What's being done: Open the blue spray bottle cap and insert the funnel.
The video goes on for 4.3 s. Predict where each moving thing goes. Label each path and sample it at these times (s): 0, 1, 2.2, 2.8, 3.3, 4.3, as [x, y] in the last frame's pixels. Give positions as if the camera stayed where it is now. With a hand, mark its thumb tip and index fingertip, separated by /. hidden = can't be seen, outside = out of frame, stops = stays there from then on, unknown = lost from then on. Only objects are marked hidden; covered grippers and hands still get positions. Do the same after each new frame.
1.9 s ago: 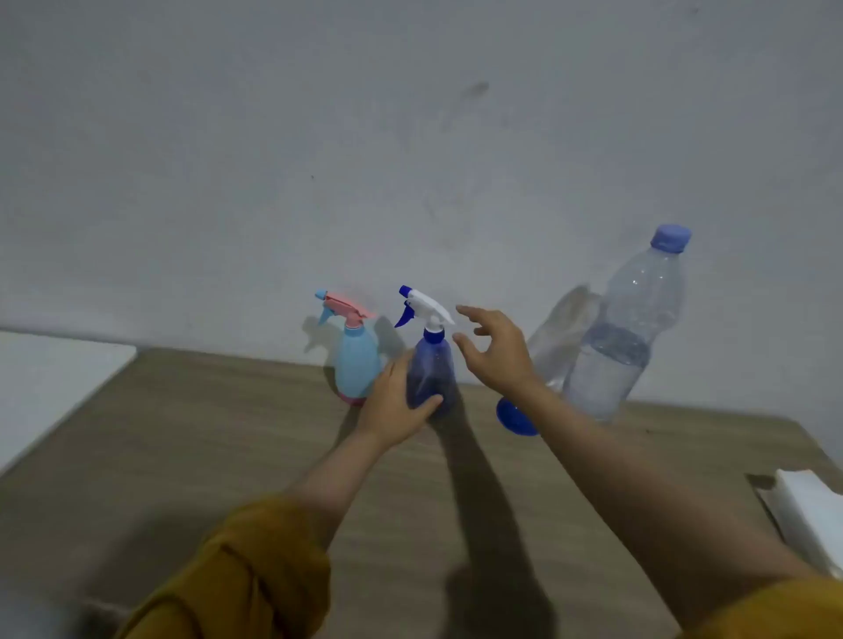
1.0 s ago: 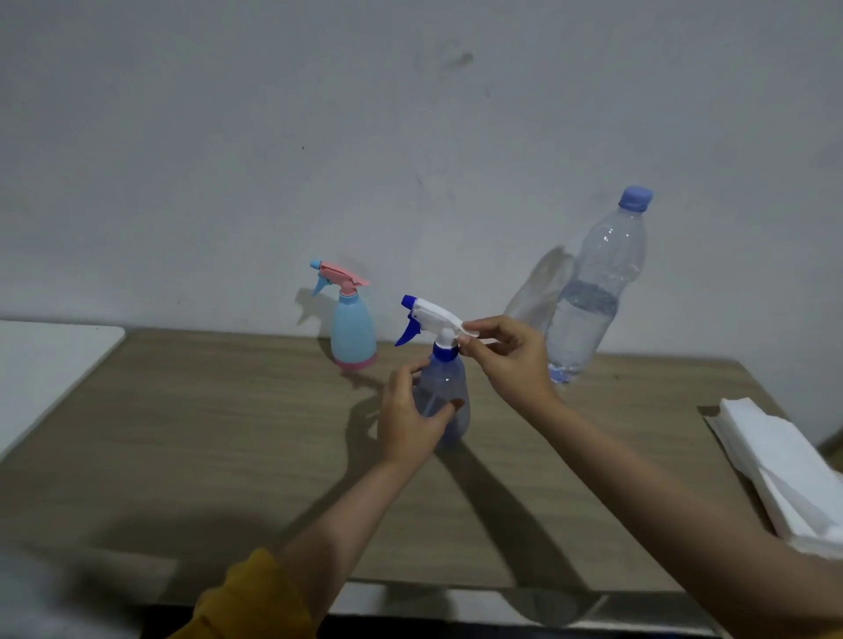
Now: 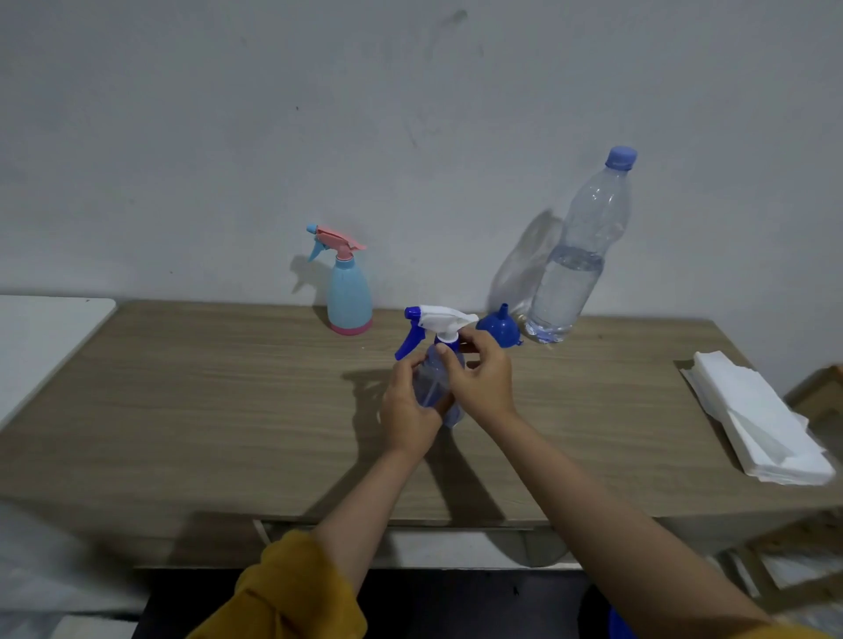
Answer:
white and blue spray head with tube: [437, 323] [440, 321] [453, 267] [533, 288] [506, 391] [505, 392]
blue funnel: [499, 328] [499, 328] [499, 328] [499, 328] [499, 328] [489, 308]
right hand: [437, 347]/[447, 336] [431, 348]/[474, 312] [456, 298]/[469, 254] [547, 314]/[550, 279] [527, 391]/[521, 367] [491, 321]/[467, 285]

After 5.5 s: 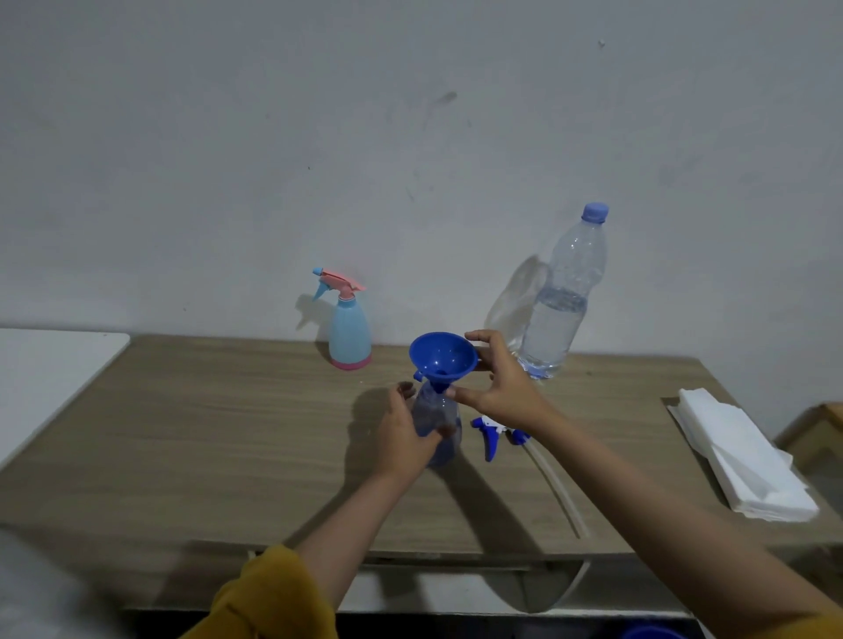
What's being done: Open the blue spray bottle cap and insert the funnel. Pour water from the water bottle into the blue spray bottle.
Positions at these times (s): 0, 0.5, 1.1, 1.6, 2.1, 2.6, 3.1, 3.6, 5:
large clear water bottle: [564, 296] [564, 296] [569, 299] [581, 316] [627, 371] [624, 372] [627, 372] [629, 371] [593, 377]
light blue bottle cap: [595, 212] [595, 212] [600, 212] [628, 225] [688, 267] [695, 273] [706, 269] [670, 413] [654, 467]
left hand: [453, 426]/[415, 388] [497, 439]/[469, 421] [614, 276]/[557, 240] [631, 282]/[583, 254] [682, 340]/[622, 299] [673, 350]/[624, 311] [674, 350]/[625, 311] [673, 351]/[625, 311] [484, 374]/[409, 328]
right hand: [445, 392]/[463, 340] [510, 358]/[517, 321] [587, 223]/[591, 200] [611, 230]/[616, 224] [651, 265]/[664, 262] [670, 273]/[670, 264] [677, 277]/[664, 249] [656, 415]/[666, 414] [560, 352]/[575, 266]

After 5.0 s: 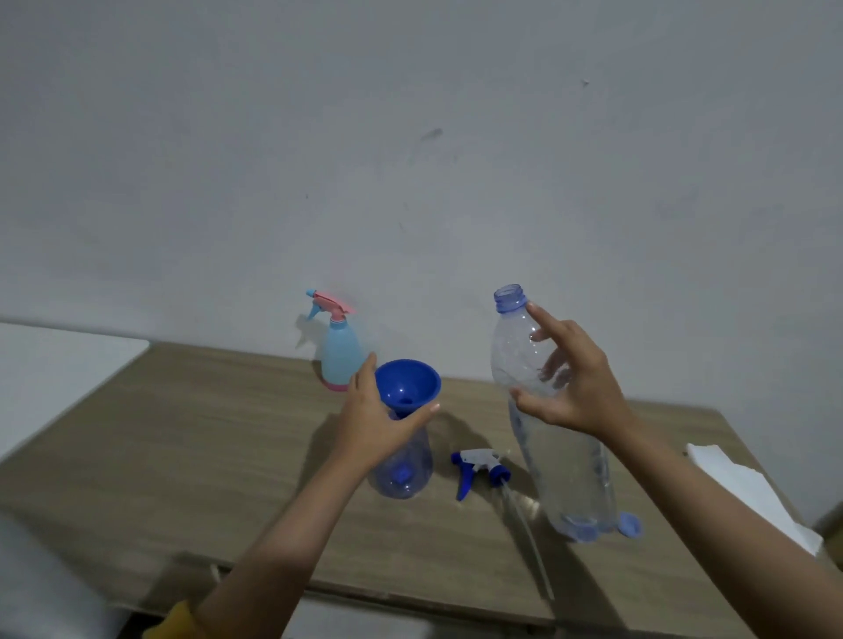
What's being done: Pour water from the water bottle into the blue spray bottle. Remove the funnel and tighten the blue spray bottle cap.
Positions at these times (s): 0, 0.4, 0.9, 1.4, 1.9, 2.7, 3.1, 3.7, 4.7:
blue funnel: [407, 386] [407, 384] [406, 384] [401, 384] [400, 385] [399, 385] [402, 384] [403, 385] [454, 392]
large clear water bottle: [553, 419] [572, 483] [579, 508] [587, 510] [601, 513] [570, 464] [592, 410] [595, 422] [595, 422]
left hand: [438, 405]/[374, 353] [430, 404]/[381, 356] [429, 408]/[384, 352] [426, 409]/[387, 356] [425, 409]/[386, 356] [423, 408]/[383, 361] [425, 407]/[386, 361] [427, 415]/[364, 353] [414, 451]/[399, 411]
right hand: [516, 389]/[531, 300] [501, 438]/[479, 342] [479, 453]/[447, 363] [481, 456]/[441, 370] [484, 458]/[440, 371] [516, 424]/[511, 319] [564, 389]/[620, 308] [539, 392]/[630, 353] [441, 418]/[450, 356]

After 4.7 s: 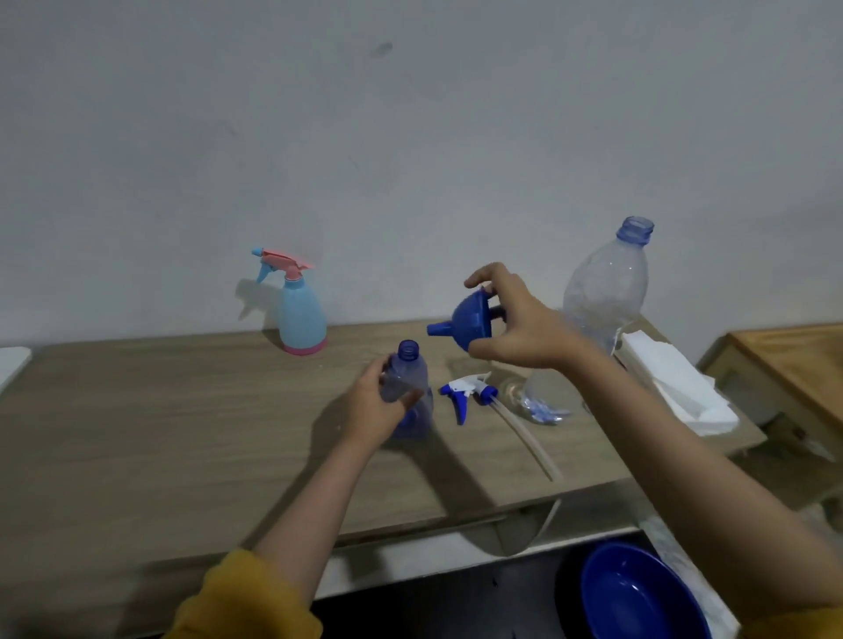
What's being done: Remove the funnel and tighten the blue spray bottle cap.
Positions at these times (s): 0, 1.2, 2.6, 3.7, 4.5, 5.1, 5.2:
white and blue spray head with tube: [468, 387] [467, 388] [442, 203] [415, 324] stops
blue funnel: [469, 323] [465, 460] stops
right hand: [467, 348]/[461, 288] [480, 391]/[479, 376] [453, 235]/[460, 192] [395, 359]/[409, 340] [392, 354]/[411, 343] [397, 354]/[403, 343] [394, 353]/[403, 342]

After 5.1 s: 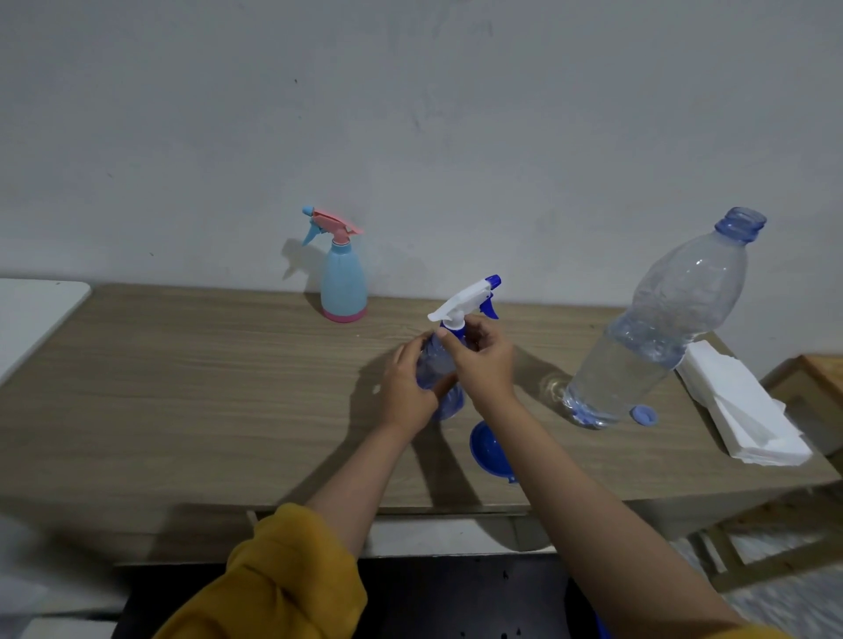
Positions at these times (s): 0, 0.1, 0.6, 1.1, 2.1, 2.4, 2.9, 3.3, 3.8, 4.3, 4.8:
translucent blue spray bottle: [440, 375] [440, 376] [435, 379] [434, 377] [423, 462] [416, 465] [424, 455] [420, 463] [383, 413] [428, 314] [442, 288]
white and blue spray head with tube: [464, 303] [464, 304] [455, 303] [452, 303] [314, 401] [304, 407] [332, 384] [329, 384] [343, 301] [426, 230] [439, 221]
left hand: [455, 376]/[432, 337] [455, 375]/[433, 336] [448, 387]/[440, 340] [447, 385]/[435, 345] [267, 493]/[190, 446] [261, 494]/[172, 454] [265, 493]/[181, 449] [294, 474]/[218, 429] [387, 422]/[344, 374] [444, 320]/[417, 288] [453, 289]/[432, 272]
right hand: [440, 333]/[449, 322] [438, 332]/[448, 322] [437, 339]/[441, 326] [421, 330]/[475, 300] [332, 431]/[319, 428] [324, 431]/[295, 421] [344, 412]/[330, 395] [326, 414]/[321, 400] [321, 312]/[353, 276] [434, 237]/[442, 227] [462, 228]/[455, 217]

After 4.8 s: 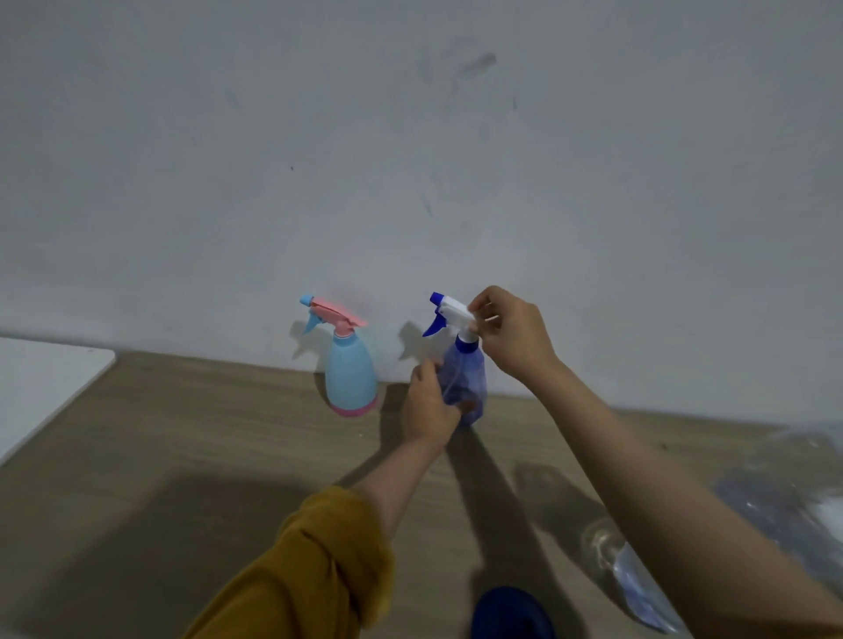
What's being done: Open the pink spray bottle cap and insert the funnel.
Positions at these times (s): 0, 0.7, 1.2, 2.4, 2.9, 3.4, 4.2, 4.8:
light blue and pink spray bottle: [349, 368] [348, 357] [357, 355] [418, 544] stops
left hand: [471, 395]/[447, 371] [370, 384]/[324, 350] [371, 369]/[334, 344] [441, 599]/[371, 501] [436, 598]/[367, 497] [426, 594]/[380, 502] [437, 595]/[383, 520] [438, 591]/[383, 511]
right hand: [483, 325]/[474, 313] [356, 326]/[351, 306] [364, 315]/[358, 299] [404, 526]/[433, 495] [405, 524]/[432, 499] [404, 532]/[422, 488] [402, 536]/[457, 466] [415, 530]/[442, 459]

